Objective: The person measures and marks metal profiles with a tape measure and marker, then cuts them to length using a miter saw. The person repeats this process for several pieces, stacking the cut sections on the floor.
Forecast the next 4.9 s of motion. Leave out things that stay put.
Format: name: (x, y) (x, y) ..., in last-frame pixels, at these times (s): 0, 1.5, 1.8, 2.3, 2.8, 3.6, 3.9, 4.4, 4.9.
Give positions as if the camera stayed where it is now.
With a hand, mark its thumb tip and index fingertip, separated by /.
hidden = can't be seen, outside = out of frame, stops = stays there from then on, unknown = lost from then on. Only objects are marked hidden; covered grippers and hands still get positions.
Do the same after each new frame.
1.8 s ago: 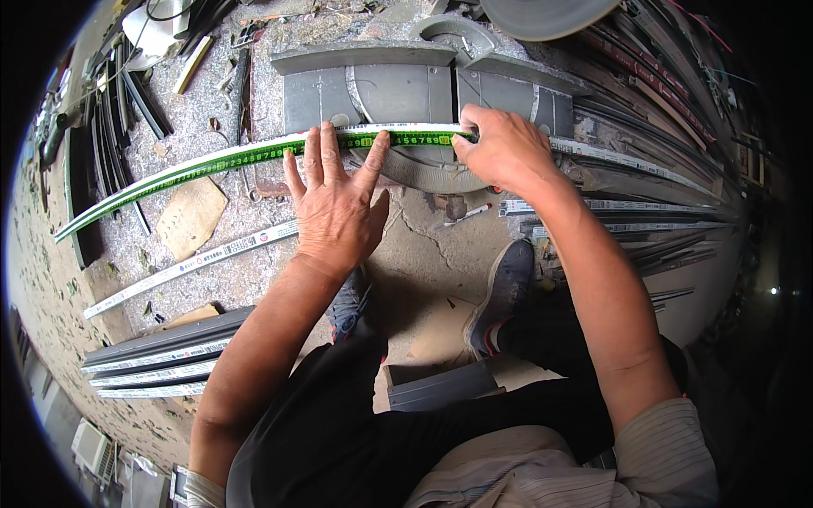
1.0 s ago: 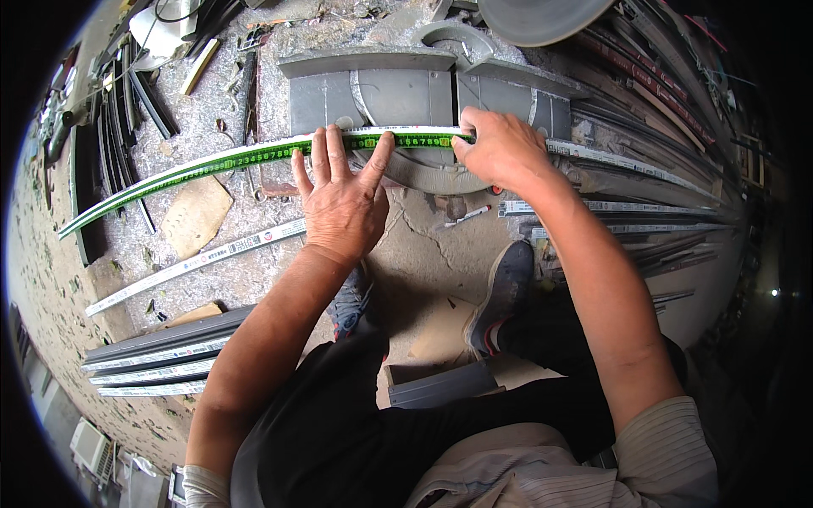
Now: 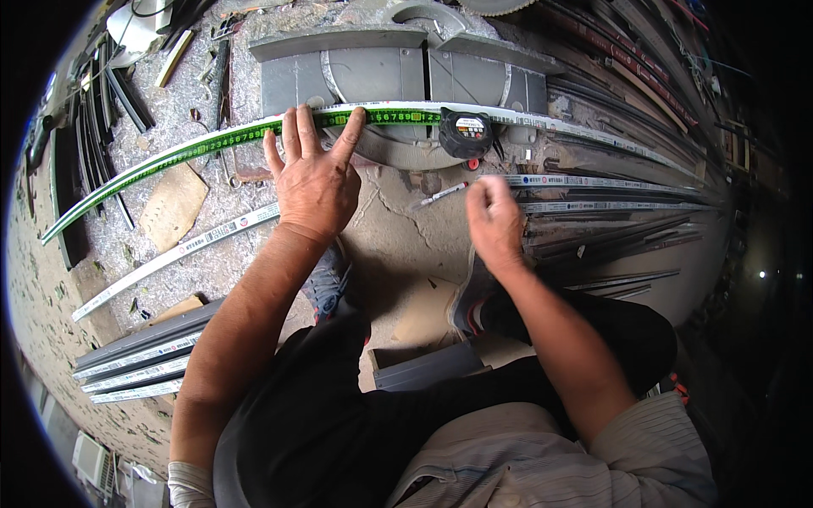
white marker with red end: (443, 194) (400, 154) (394, 156) (393, 150) (415, 78) (396, 84) stops
left hand: (344, 166)/(361, 109) (362, 168)/(362, 109) stops
right hand: (473, 184)/(478, 184) (387, 161)/(395, 154) (371, 169)/(376, 159) (372, 152)/(382, 149) (384, 85)/(391, 85) (366, 96)/(376, 92) (367, 97)/(374, 93) unknown

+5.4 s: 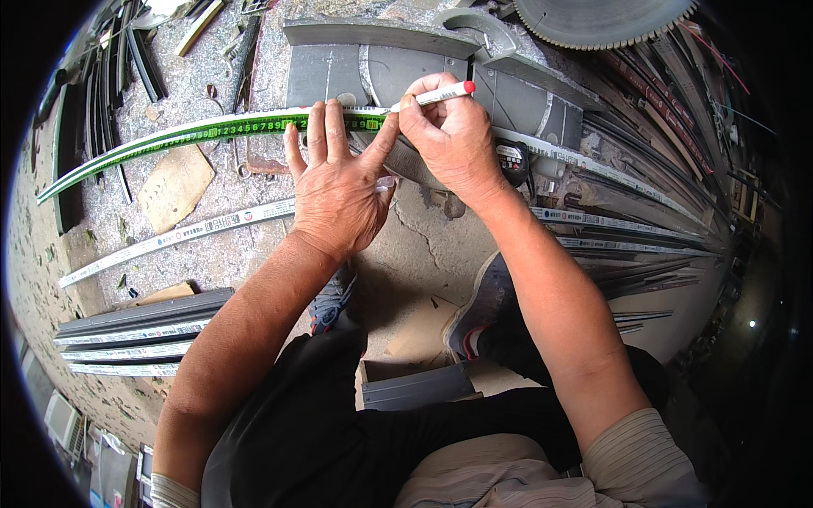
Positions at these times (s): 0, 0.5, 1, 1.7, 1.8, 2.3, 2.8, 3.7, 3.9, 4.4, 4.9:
black tape measure with green blade: (512, 161) (512, 161) (512, 161) (512, 161) (512, 161) (512, 161) (495, 161) (416, 259) (418, 252) stops
white marker with red end: (432, 97) (457, 120) (447, 175) (443, 192) (458, 215) (452, 219) stops
long metal profile with white printed film: (379, 110) (379, 110) (379, 110) (379, 110) (379, 110) (379, 110) (379, 110) (423, 127) (429, 117) (448, 85) (455, 83)
left hand: (387, 177)/(397, 114) (378, 176)/(397, 113) (388, 178)/(397, 114) (373, 177)/(395, 115) (372, 178)/(395, 114) (371, 178)/(396, 114) (376, 177)/(399, 116) (249, 138)/(232, 118) (254, 126)/(236, 106) (316, 79)/(282, 46) (296, 79)/(255, 71)
right hand: (402, 105)/(411, 100) (423, 121)/(428, 116) (418, 179)/(425, 171) (426, 186)/(428, 188) (445, 210)/(448, 211) (478, 228)/(491, 224) (467, 172)/(493, 133) (408, 270)/(416, 243) (442, 243)/(449, 233) (583, 134)/(569, 145) (582, 122)/(574, 136)

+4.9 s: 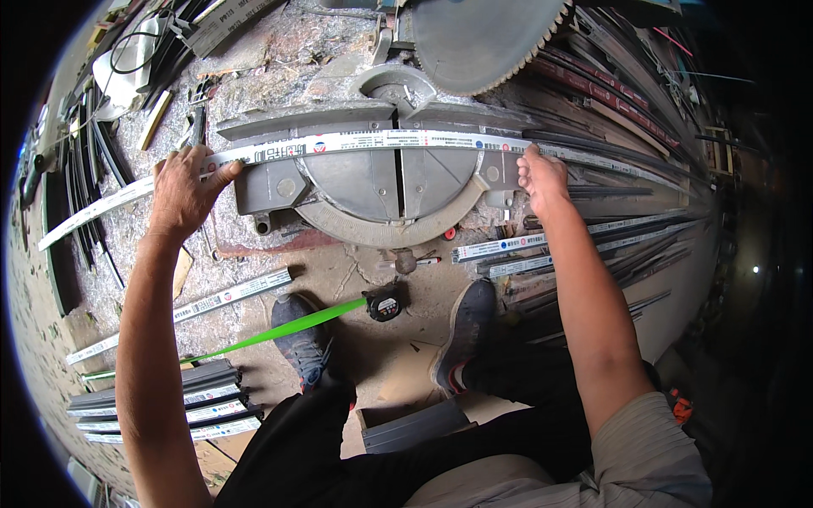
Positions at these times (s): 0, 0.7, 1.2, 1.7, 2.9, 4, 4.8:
miter saw head with teal handle: (485, 33) (485, 33) (485, 33) (485, 33) (485, 33) (522, 36) (498, 123)
left hand: (243, 169)/(210, 161) (254, 157)/(216, 162) (251, 155)/(215, 161) (249, 154)/(214, 162) (248, 152)/(219, 161) (244, 156)/(216, 164) (250, 153)/(223, 160)
right hand: (527, 142)/(522, 158) (522, 143)/(549, 119) (508, 147)/(525, 110) (506, 144)/(524, 112) (505, 144)/(525, 112) outside (627, 195)/(664, 138)

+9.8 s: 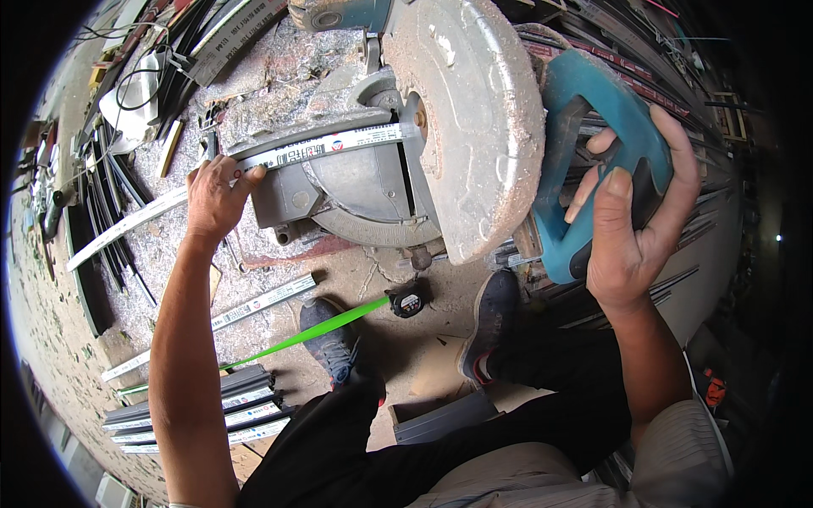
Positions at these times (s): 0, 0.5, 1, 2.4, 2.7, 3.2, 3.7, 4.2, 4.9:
miter saw head with teal handle: (484, 127) (482, 128) (482, 128) (481, 125) (479, 124) (478, 124) (477, 128) (473, 134) (467, 139)

